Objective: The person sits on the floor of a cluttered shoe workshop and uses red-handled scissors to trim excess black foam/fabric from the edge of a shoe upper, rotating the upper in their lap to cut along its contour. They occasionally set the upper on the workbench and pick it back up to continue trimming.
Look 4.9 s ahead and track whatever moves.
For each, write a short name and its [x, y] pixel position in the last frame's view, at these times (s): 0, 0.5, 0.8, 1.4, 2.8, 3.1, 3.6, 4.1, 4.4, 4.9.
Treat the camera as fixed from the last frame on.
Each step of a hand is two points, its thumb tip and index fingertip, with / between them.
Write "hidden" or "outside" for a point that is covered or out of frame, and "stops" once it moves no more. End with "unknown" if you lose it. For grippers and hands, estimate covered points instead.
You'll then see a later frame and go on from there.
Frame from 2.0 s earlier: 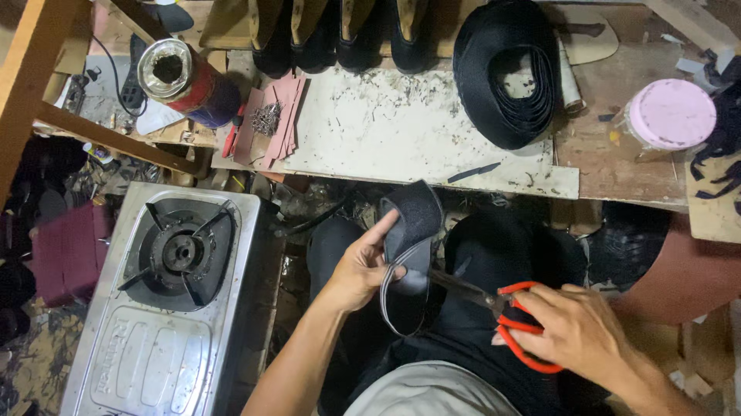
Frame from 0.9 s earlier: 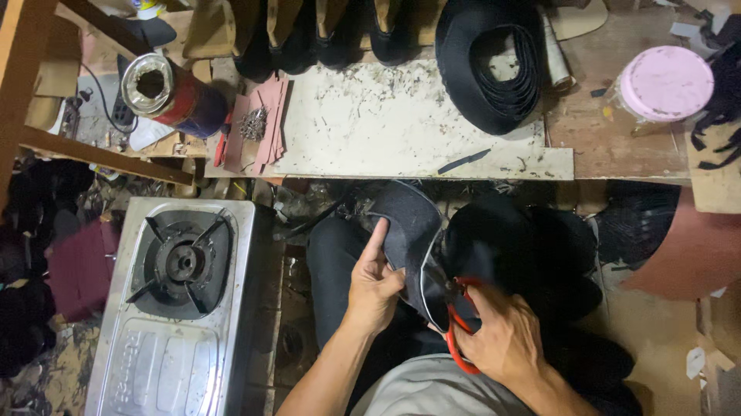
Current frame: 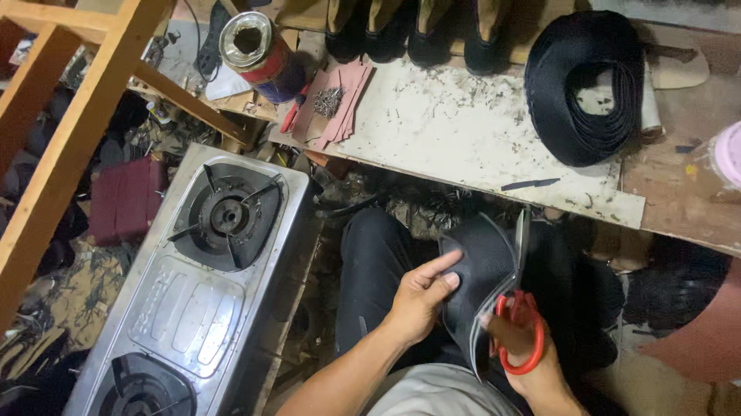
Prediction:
red-handled scissors: [518, 296] [499, 315] [492, 320] [493, 328] [521, 302] [512, 288] [506, 292] [525, 297] [499, 301] [493, 322]
black shoe upper: [477, 283] [421, 296] [421, 310] [434, 312] [437, 313] [459, 331] [437, 293] [414, 327] [452, 324] [426, 314]
left hand: [454, 281]/[457, 257] [421, 266]/[419, 242] [426, 273]/[422, 245] [428, 279]/[430, 253] [437, 298]/[441, 268] [443, 330]/[462, 291] [443, 311]/[446, 269] [426, 284]/[428, 261] [437, 285]/[448, 262] [433, 297]/[429, 263]
right hand: [488, 314]/[496, 311] [480, 341]/[496, 317] [479, 351]/[501, 317] [485, 347]/[502, 333] [491, 327]/[502, 309] [497, 303]/[511, 285] [480, 321]/[486, 300] [502, 317]/[500, 306] [473, 331]/[484, 323] [476, 350]/[496, 334]

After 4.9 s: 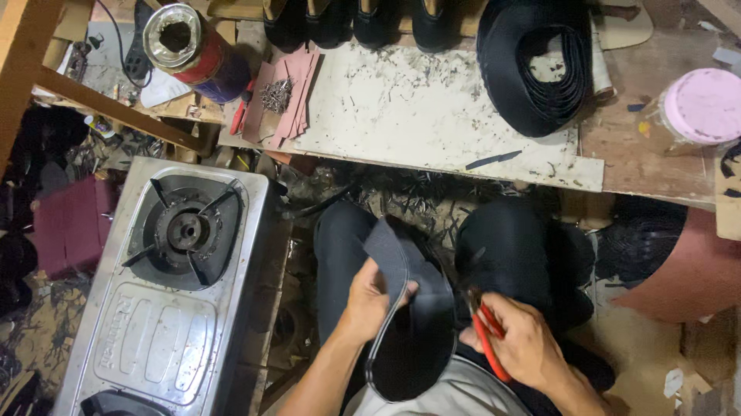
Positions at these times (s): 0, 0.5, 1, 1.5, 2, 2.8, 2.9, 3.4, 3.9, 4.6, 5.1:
red-handled scissors: [475, 305] [471, 315] [455, 313] [483, 297] [473, 274] [563, 257] [561, 257] [574, 273] [534, 300] [593, 264] [598, 271]
black shoe upper: [410, 306] [407, 253] [405, 259] [395, 291] [397, 345] [453, 243] [449, 245] [467, 283] [449, 284] [497, 285] [501, 295]
left hand: [415, 288]/[406, 255] [404, 278]/[382, 222] [405, 283]/[386, 218] [394, 276]/[395, 238] [443, 313]/[451, 283] [372, 249]/[402, 239] [388, 255]/[398, 239] [383, 247]/[379, 225] [375, 245]/[400, 223] [439, 331]/[455, 314] [443, 333]/[458, 316]
right hand: [461, 335]/[479, 316] [460, 343]/[484, 306] [443, 343]/[465, 313] [479, 318]/[469, 302] [472, 299]/[461, 282] [550, 271]/[545, 257] [543, 279]/[540, 262] [533, 321]/[536, 285] [500, 336]/[510, 308] [562, 268]/[575, 263] [559, 275]/[571, 269]

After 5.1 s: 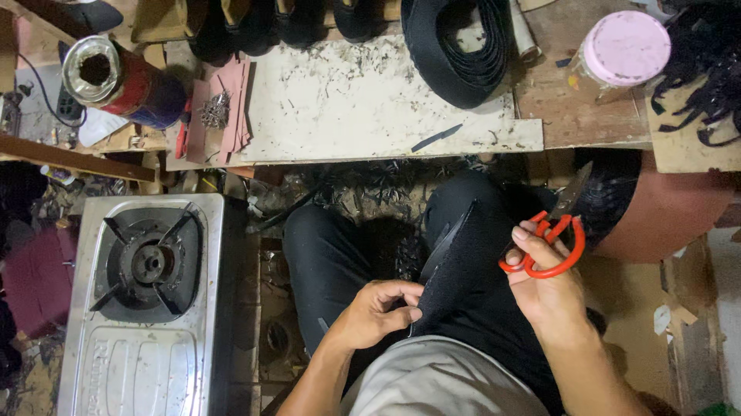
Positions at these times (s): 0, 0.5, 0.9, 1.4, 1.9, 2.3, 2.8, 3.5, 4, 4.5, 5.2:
red-handled scissors: [555, 226] [571, 241] hidden hidden outside outside outside [508, 240] [478, 235] [471, 281] [479, 275]
black shoe upper: [465, 268] [485, 249] hidden hidden hidden hidden hidden hidden hidden hidden hidden
black shoe upper: hidden hidden hidden hidden hidden hidden hidden [407, 273] [398, 274] [372, 262] [380, 242]
left hand: [419, 316]/[430, 296] [403, 295]/[409, 277] [126, 336]/[142, 314] [146, 278]/[172, 251] outside unknown
right hand: [520, 238]/[529, 229] [532, 273]/[538, 252] unknown

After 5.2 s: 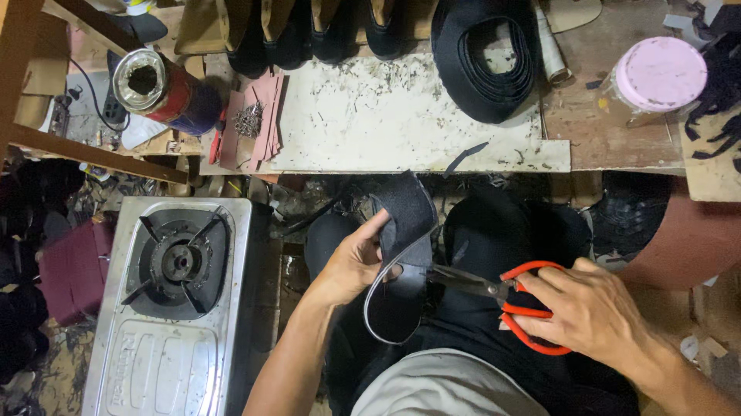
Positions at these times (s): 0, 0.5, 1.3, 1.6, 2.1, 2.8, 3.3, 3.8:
red-handled scissors: [500, 294] [497, 295] [462, 302] [461, 304] [464, 310] [480, 300] [476, 315] [469, 316]
black shoe upper: [402, 254] [410, 260] [420, 251] [419, 249] [417, 261] [432, 306] [420, 312] [402, 311]
left hand: [395, 272]/[391, 211] [399, 268]/[389, 208] [423, 276]/[397, 218] [417, 275]/[395, 217] [418, 277]/[397, 219] [409, 280]/[410, 247] [399, 282]/[400, 246] [405, 280]/[394, 243]
right hand: [514, 326]/[517, 283] [502, 333]/[514, 287] [456, 324]/[472, 295] [458, 318]/[469, 304] [461, 317]/[463, 311] [463, 322]/[474, 301] [470, 344]/[485, 303] [466, 338]/[477, 312]

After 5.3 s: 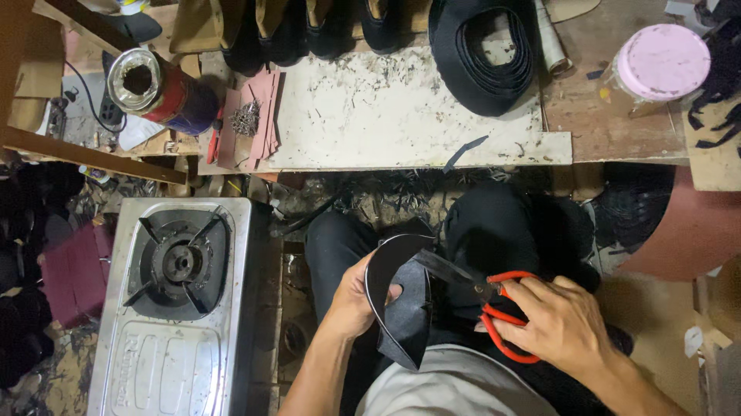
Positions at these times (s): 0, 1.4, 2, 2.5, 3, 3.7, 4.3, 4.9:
red-handled scissors: [484, 294] [499, 265] [479, 276] [561, 282] [534, 307] [654, 357] [546, 340] [581, 358]
black shoe upper: [401, 298] [422, 316] [365, 314] [450, 268] [444, 269] [607, 324] [589, 339] [594, 337]
left hand: [404, 294]/[403, 248] [425, 283]/[435, 264] [437, 295]/[448, 289] [367, 253]/[380, 239] [382, 251]/[399, 248] [358, 238]/[372, 228] [395, 238]/[407, 227] [402, 238]/[413, 227]
right hand: [486, 331]/[502, 287] [476, 286]/[480, 281] [479, 306]/[448, 301] [516, 318]/[524, 285] [505, 325]/[513, 299] [626, 358]/[640, 353] [534, 345]/[542, 334] [567, 341]/[585, 327]

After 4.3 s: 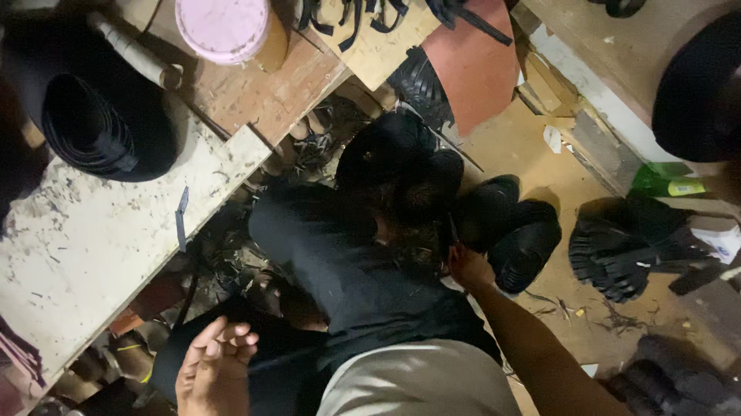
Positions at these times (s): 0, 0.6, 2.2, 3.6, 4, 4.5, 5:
red-handled scissors: [454, 245] [478, 243] hidden [323, 308] [329, 304] [329, 299] [317, 329]
black shoe upper: hidden [86, 99] [109, 116] [260, 315] [251, 306] [258, 301] [259, 289]
left hand: [210, 337]/[222, 311] [218, 329]/[228, 305] [148, 185]/[169, 179] [251, 334]/[214, 296] [243, 360]/[201, 302] [250, 344]/[204, 301] [244, 340]/[185, 306]
right hand: [448, 258]/[450, 241] [460, 239]/[465, 216] [416, 230]/[422, 212] [342, 344]/[324, 296] [358, 325]/[324, 285] [359, 323]/[326, 281] [323, 339]/[307, 306]

